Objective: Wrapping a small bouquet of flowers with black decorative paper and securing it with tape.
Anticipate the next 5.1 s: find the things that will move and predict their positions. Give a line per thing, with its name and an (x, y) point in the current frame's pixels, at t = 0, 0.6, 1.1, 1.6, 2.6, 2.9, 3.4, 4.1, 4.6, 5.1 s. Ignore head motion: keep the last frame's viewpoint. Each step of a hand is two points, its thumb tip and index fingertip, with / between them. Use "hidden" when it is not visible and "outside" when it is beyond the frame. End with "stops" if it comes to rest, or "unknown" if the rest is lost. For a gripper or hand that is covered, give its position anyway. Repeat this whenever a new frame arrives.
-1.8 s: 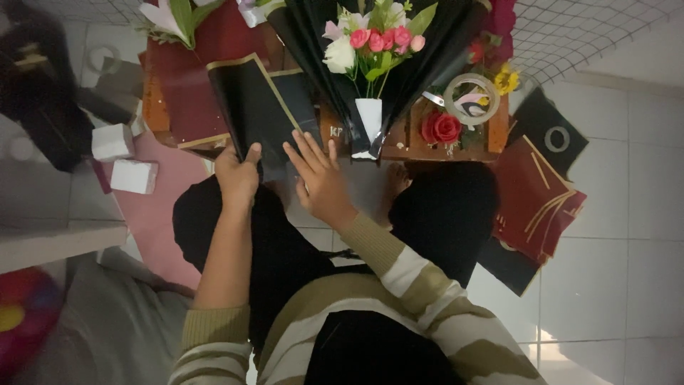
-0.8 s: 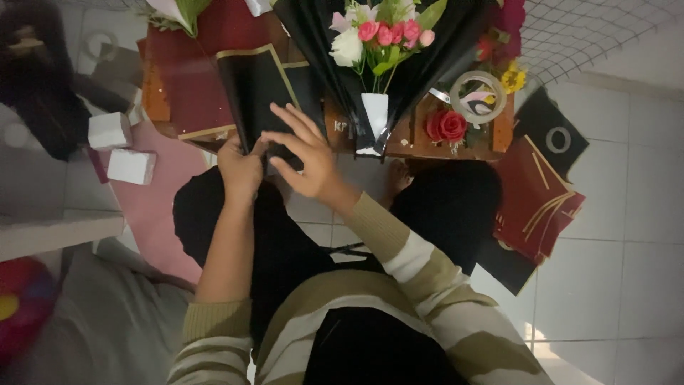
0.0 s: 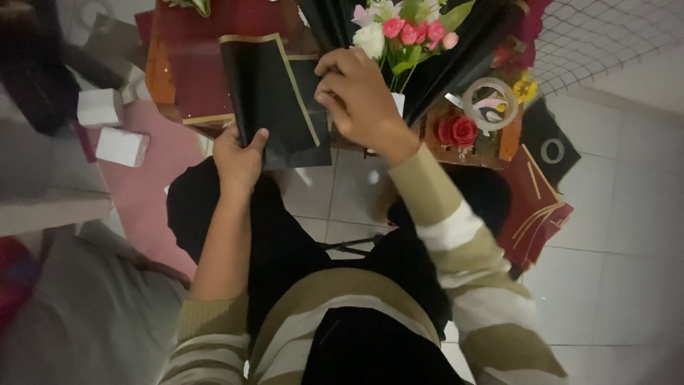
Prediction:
folded black wrapping sheet with gold edge: (276, 103) (276, 101) (278, 103) (272, 104) (278, 102) (278, 102) (290, 101) (290, 83) (294, 87) (299, 87)
flower bouquet in black wrapping: (406, 53) (406, 53) (406, 53) (406, 53) (406, 53) (406, 53) (396, 55) (368, 57) (380, 57) (401, 81)
left hand: (260, 134)/(258, 136) (263, 136)/(261, 139) (264, 137)/(260, 145) (262, 134)/(260, 142) (262, 133)/(261, 140) (266, 138)/(261, 145) (277, 135)/(275, 128) (325, 123)/(304, 106) (360, 143)/(316, 102) (353, 154)/(305, 115)
right hand: (322, 99)/(324, 99) (308, 109)/(309, 111) (302, 95)/(301, 84) (307, 127)/(301, 113) (325, 158)/(315, 126) (311, 161)/(305, 104) (365, 128)/(431, 107) (357, 142)/(383, 128) (346, 166)/(376, 130) (410, 146)/(401, 114)

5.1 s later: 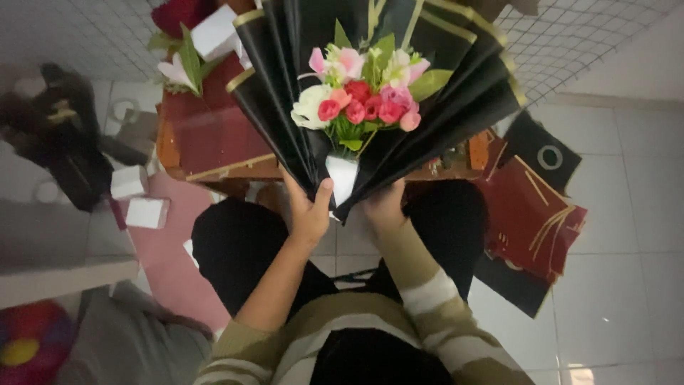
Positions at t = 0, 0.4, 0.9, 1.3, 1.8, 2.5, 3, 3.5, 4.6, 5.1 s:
folded black wrapping sheet with gold edge: (276, 130) (280, 136) (257, 138) (250, 149) (246, 155) (252, 135) (255, 144) (252, 142) (243, 128) (225, 123)
flower bouquet in black wrapping: (358, 112) (353, 120) (336, 114) (326, 114) (323, 114) (331, 105) (328, 104) (325, 104) (307, 85) (287, 83)
left hand: (332, 181)/(285, 153) (335, 189)/(285, 158) (322, 189)/(272, 165) (317, 191)/(298, 167) (288, 169)/(276, 143) (302, 168)/(294, 139) (314, 190)/(304, 160) (316, 195)/(312, 165) (313, 170)/(304, 145) (300, 164)/(299, 143)
right hand: (375, 166)/(369, 139) (381, 165)/(367, 142) (388, 173)/(365, 152) (331, 193)/(340, 166) (331, 192)/(346, 159) (332, 186)/(348, 155) (328, 186)/(352, 150) (329, 188)/(355, 151) (325, 172)/(351, 141) (295, 211)/(284, 209)

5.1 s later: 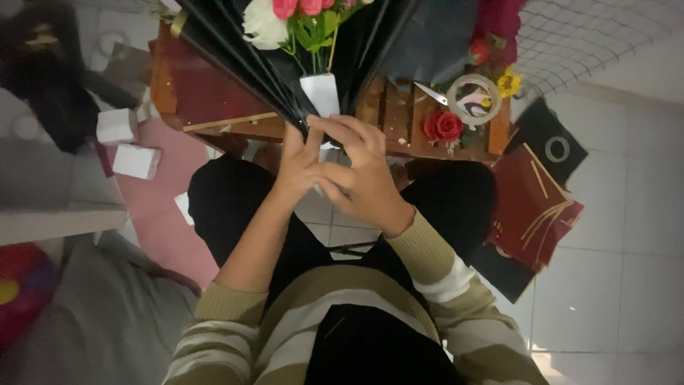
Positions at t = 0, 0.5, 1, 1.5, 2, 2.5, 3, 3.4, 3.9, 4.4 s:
flower bouquet in black wrapping: (310, 30) (305, 28) (309, 31) (302, 29) (318, 30) (330, 36) (337, 33) (334, 32) (324, 24) (326, 28)
left hand: (315, 125)/(315, 102) (314, 115)/(318, 93) (319, 121)/(306, 96) (310, 120)/(289, 93) (323, 126)/(293, 93) (324, 127)/(267, 91) (308, 120)/(253, 95) (312, 119)/(256, 91) (317, 121)/(264, 95) (320, 121)/(273, 92)
right hand: (311, 172)/(298, 170) (311, 175)/(310, 175) (307, 175)/(319, 174) (300, 192)/(328, 170) (304, 135)/(303, 131) (328, 126)/(339, 35) (309, 121)/(290, 37) (307, 110)/(312, 25) (301, 117)/(326, 39) (301, 111)/(326, 46)

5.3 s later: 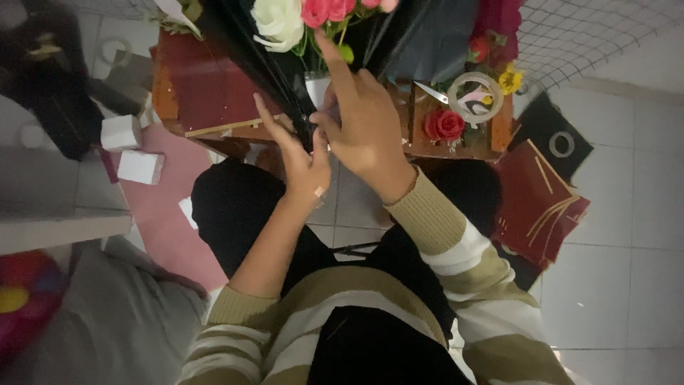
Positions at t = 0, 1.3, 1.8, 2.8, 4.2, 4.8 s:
flower bouquet in black wrapping: (318, 34) (347, 37) (360, 62) (279, 26) (230, 29) (230, 29)
flat black wrapping sheet with gold edge: (440, 45) (440, 45) (440, 45) (440, 45) (416, 24) (405, 32)
left hand: (318, 131)/(259, 99) (305, 123)/(303, 101) (339, 136)/(313, 101) (285, 121)/(267, 112) (352, 93)/(348, 54) (340, 63)/(333, 54)
right hand: (324, 112)/(319, 40) (331, 134)/(341, 104) (334, 149)/(337, 118) (288, 130)/(314, 85) (451, 62)/(488, 32) (461, 43)/(474, 41)

